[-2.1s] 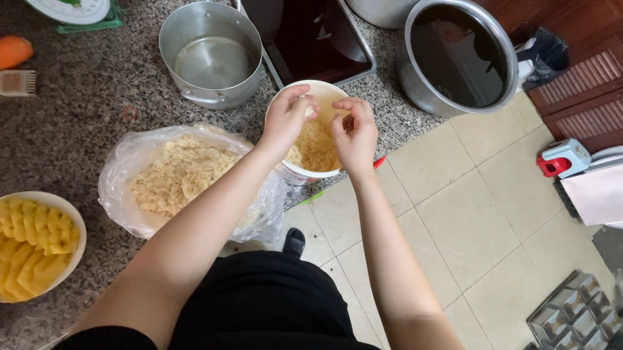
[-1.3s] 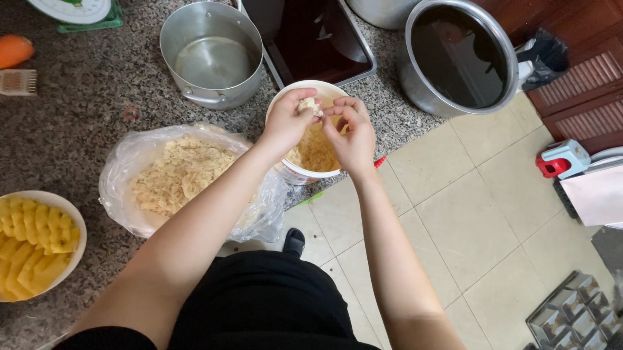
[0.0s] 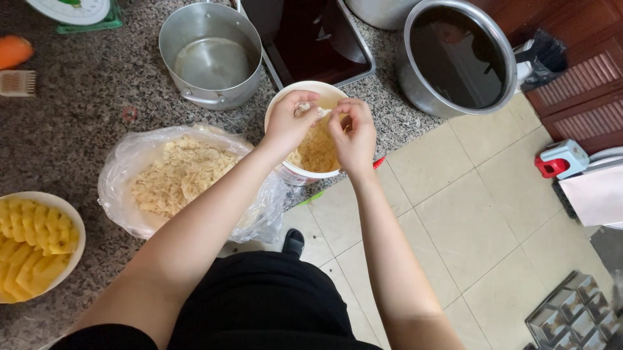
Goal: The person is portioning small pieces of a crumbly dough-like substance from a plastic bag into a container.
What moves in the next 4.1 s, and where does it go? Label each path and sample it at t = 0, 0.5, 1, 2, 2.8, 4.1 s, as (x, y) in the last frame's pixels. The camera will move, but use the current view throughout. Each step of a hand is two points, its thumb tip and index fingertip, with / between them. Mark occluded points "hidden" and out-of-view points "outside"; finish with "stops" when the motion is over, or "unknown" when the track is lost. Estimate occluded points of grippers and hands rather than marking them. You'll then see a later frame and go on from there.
right hand: (333, 114)/(333, 114) (334, 111)/(334, 113) (339, 111)/(341, 110) (331, 114)/(332, 114) (320, 120)/(324, 105) (330, 114)/(328, 108)

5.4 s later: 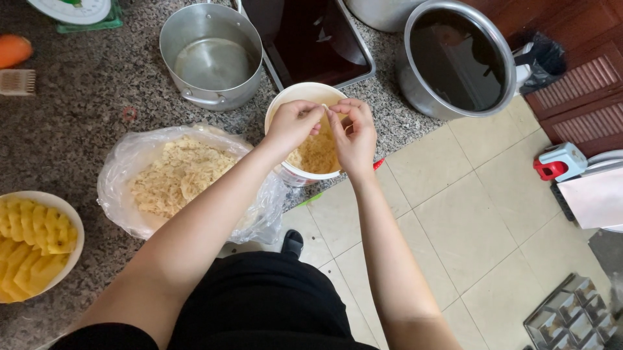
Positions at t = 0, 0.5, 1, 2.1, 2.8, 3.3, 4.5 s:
left hand: (323, 110)/(322, 109) (324, 115)/(324, 114) (324, 113)/(322, 114) (311, 102)/(322, 100) (310, 108)/(320, 111) (326, 116)/(324, 111) (325, 114)/(322, 112)

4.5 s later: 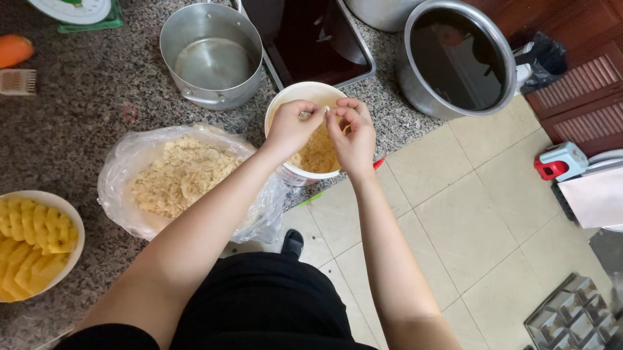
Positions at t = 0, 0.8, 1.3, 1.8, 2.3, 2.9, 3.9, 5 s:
left hand: (325, 114)/(322, 112) (323, 114)/(323, 115) (324, 115)/(322, 114) (318, 108)/(318, 107) (301, 96)/(309, 88) (312, 109)/(322, 94) (321, 112)/(323, 108) (323, 116)/(322, 114)
right hand: (328, 114)/(327, 114) (328, 114)/(327, 112) (326, 113)/(325, 115) (340, 109)/(339, 110) (336, 111)/(331, 113) (323, 117)/(326, 116) (342, 105)/(340, 107) (325, 114)/(327, 112)

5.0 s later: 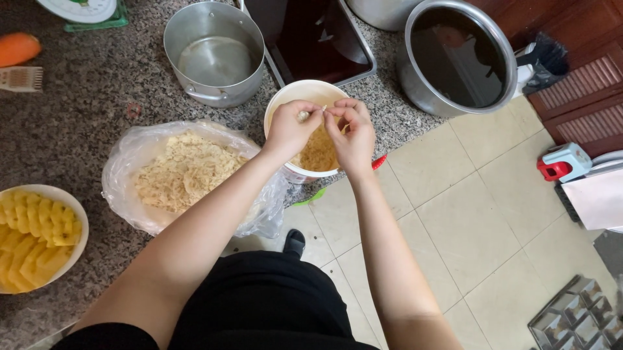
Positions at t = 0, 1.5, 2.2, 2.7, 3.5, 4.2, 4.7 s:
left hand: (323, 116)/(322, 113) (322, 118)/(321, 114) (320, 117)/(320, 112) (317, 113)/(316, 110) (316, 118)/(316, 100) (314, 118)/(317, 96) (323, 115)/(319, 113)

